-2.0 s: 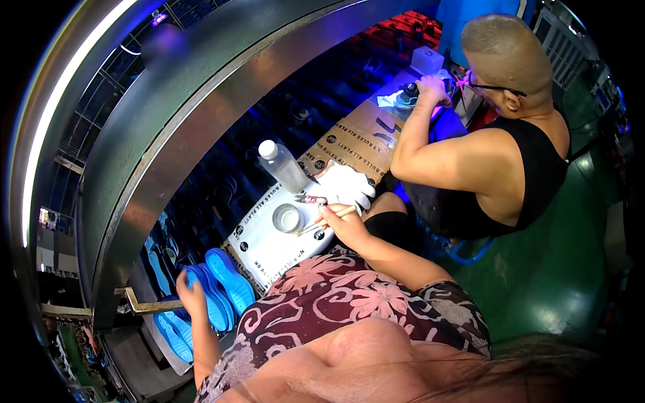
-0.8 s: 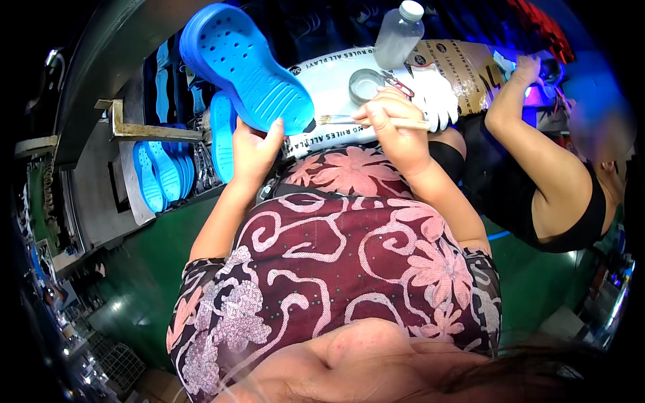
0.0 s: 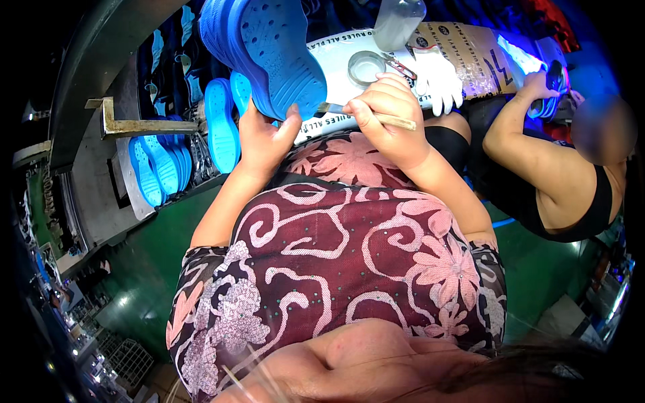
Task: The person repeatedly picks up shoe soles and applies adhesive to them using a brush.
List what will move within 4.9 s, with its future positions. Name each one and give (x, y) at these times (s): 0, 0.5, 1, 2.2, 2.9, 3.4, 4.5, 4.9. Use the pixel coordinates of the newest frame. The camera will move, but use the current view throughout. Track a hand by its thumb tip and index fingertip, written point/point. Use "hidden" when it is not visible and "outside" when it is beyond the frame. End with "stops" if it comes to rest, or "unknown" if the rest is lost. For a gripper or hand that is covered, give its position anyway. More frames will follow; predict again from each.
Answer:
wooden-handled glue brush: (367, 115) (364, 120) (368, 117) (413, 113) (420, 111) (387, 102) (379, 70) (405, 76)
stack of blue shoe soles: (266, 52) (266, 56) (263, 59) (288, 27) hidden hidden hidden hidden
stack of blue shoe soles: (241, 91) (241, 91) (241, 91) (241, 91) (241, 91) (241, 91) (247, 110) (235, 91)
left hand: (295, 107)/(282, 87) (294, 108)/(280, 87) (293, 106)/(279, 87) (266, 98)/(280, 40) outside (225, 135)/(218, 119) (231, 126)/(230, 121) (258, 121)/(256, 100)
right hand: (355, 104)/(361, 111) (352, 113)/(361, 117) (355, 107)/(355, 114) (424, 98)/(405, 107) (427, 96)/(409, 103) (388, 88)/(373, 98) (368, 65)/(372, 68) (412, 61)/(394, 68)

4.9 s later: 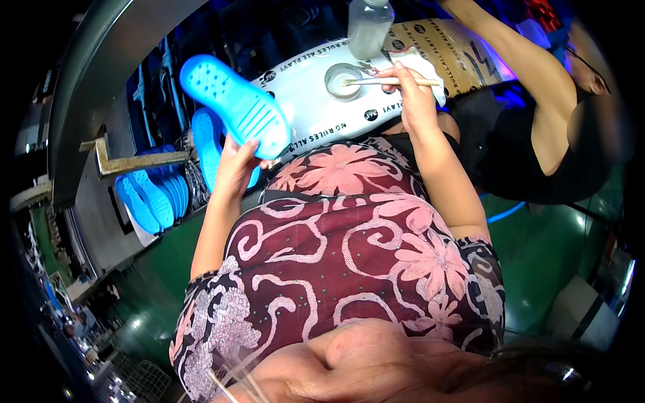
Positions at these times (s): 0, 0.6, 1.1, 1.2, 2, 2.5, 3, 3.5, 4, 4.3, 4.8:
wooden-handled glue brush: (391, 82) (349, 124) (348, 124) (342, 125) (346, 129) (359, 129) (406, 116) (401, 114) (391, 113) (382, 116) (367, 123)
stack of blue shoe soles: (236, 106) (226, 86) (232, 87) (231, 87) (234, 91) (271, 107) (185, 55) hidden hidden hidden hidden
left hand: (257, 138)/(253, 119) (277, 115)/(255, 93) (279, 122)/(260, 101) (281, 122)/(260, 101) (283, 124)/(269, 107) (287, 122)/(284, 96) (250, 105)/(224, 80) unknown
right hand: (396, 66)/(380, 75) (344, 113)/(340, 119) (338, 111)/(341, 120) (331, 113)/(336, 121) (332, 122)/(341, 126) (331, 119)/(339, 123) (387, 96)/(379, 109) (405, 99)/(390, 107) (395, 98)/(379, 106) (382, 101)/(369, 110) (366, 107)/(354, 119)

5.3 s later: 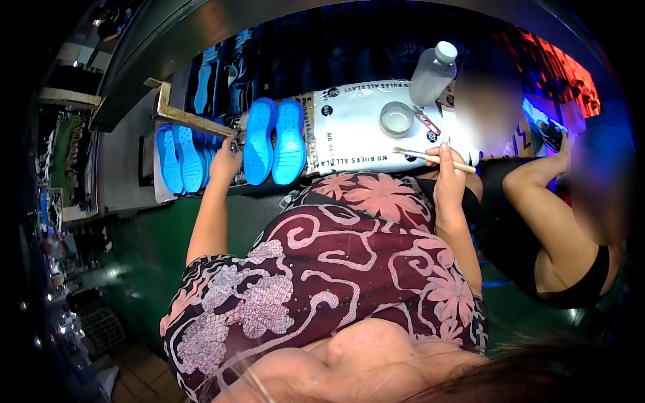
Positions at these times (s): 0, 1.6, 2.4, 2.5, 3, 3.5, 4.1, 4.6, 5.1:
wooden-handled glue brush: (433, 159) (400, 162) (404, 162) (398, 165) (394, 165) (395, 163) (437, 165) (439, 172) (425, 157)
stack of blue shoe soles: (259, 141) (315, 84) (316, 92) (318, 92) (318, 94) (327, 109) (350, 70) hidden hidden
left hand: (239, 150)/(229, 137) (330, 138)/(322, 117) (330, 141)/(323, 116) (332, 142)/(323, 116) (335, 142)/(328, 121) (339, 144)/(339, 128) (320, 131)/(333, 90) unknown
right hand: (444, 146)/(428, 154) (395, 148)/(393, 157) (395, 149)/(398, 157) (388, 152)/(392, 159) (385, 154)/(388, 161) (392, 151)/(391, 159) (444, 154)/(432, 160) (447, 160)/(432, 163) (430, 145)/(415, 151)

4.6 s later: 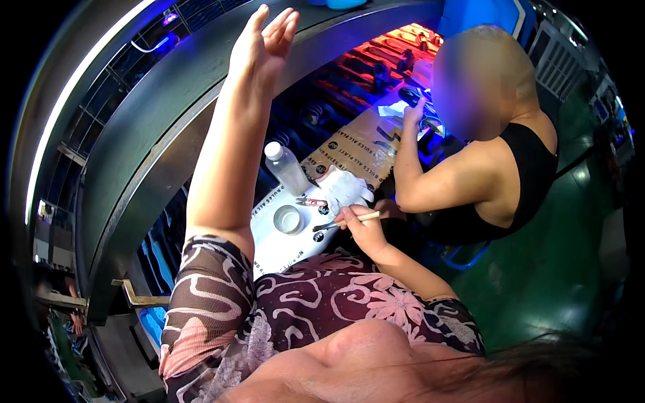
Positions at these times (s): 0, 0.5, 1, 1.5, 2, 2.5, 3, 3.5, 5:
wooden-handled glue brush: (347, 222) (332, 220) (339, 202) (310, 208) (320, 201) (303, 239) (304, 238) (300, 244) (334, 222)
stack of blue shoe soles: (223, 259) (223, 259) (240, 276) (241, 270) (217, 249) (231, 233) (223, 233) (218, 233) (214, 214)
left hand: (265, 12)/(274, 17) (224, 273)/(215, 262) (241, 297)/(232, 293) (244, 296)/(247, 295) (248, 269)/(241, 260) (259, 254)/(241, 242) (259, 254)/(242, 243) (261, 256)/(244, 245) (235, 258)/(232, 223)
right hand: (344, 209)/(339, 220) (327, 209)/(322, 222) (334, 191)/(328, 201) (301, 209)/(307, 208) (320, 187)/(313, 199) (292, 235)/(296, 240) (295, 233)/(299, 239) (291, 239)/(297, 242) (327, 214)/(325, 223)

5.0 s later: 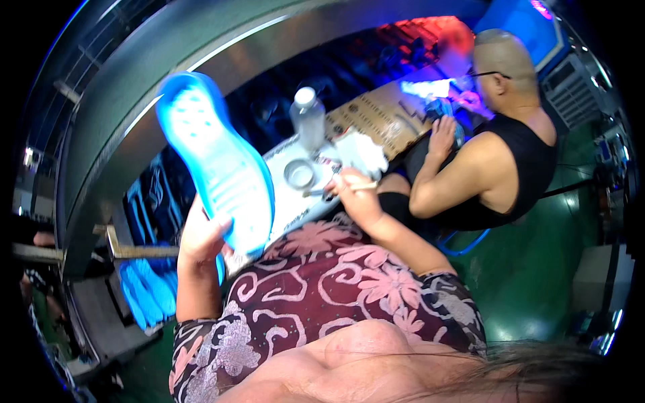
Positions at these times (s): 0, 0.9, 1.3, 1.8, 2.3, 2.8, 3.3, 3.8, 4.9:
wooden-handled glue brush: (343, 188) (345, 187) (319, 189) (334, 187) (310, 186) (298, 206) stops
stack of blue shoe soles: (217, 163) outside hidden hidden hidden hidden hidden hidden hidden
stack of blue shoe soles: (205, 239) (205, 239) (203, 245) (198, 247) (184, 194) (201, 183) stops
left hand: (234, 215)/(233, 174) (214, 191)/(211, 178) (201, 267)/(184, 261) (211, 261)/(216, 261) (233, 220)/(223, 211) (248, 215)/(236, 201) (247, 218)/(235, 204) (247, 217)/(239, 208) (249, 216)/(237, 202)
right hand: (337, 178)/(333, 188) (342, 174)/(334, 185) (316, 177)/(309, 189) (334, 173)/(328, 185) (308, 170)/(302, 183) (289, 197)/(294, 205) (286, 197)/(292, 203) (284, 204)/(290, 210) (285, 197)/(291, 203)

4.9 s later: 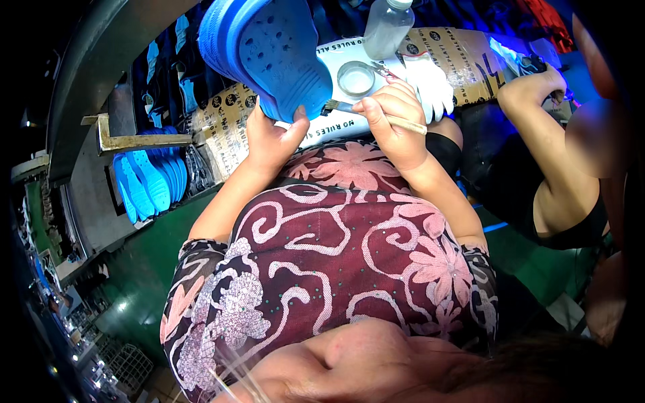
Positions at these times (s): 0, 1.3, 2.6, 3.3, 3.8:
wooden-handled glue brush: (376, 116) (400, 127) (389, 103) (390, 108) (377, 107)
stack of blue shoe soles: (270, 55) (253, 44) hidden hidden hidden
left hand: (302, 111)/(292, 91) (295, 105)/(288, 91) (199, 117)/(208, 117) (158, 196)/(169, 197) (168, 196)/(169, 194)
right hand: (364, 103)/(366, 111) (395, 109)/(387, 119) (391, 88)/(377, 99) (395, 93)/(383, 103) (383, 89)/(371, 101)

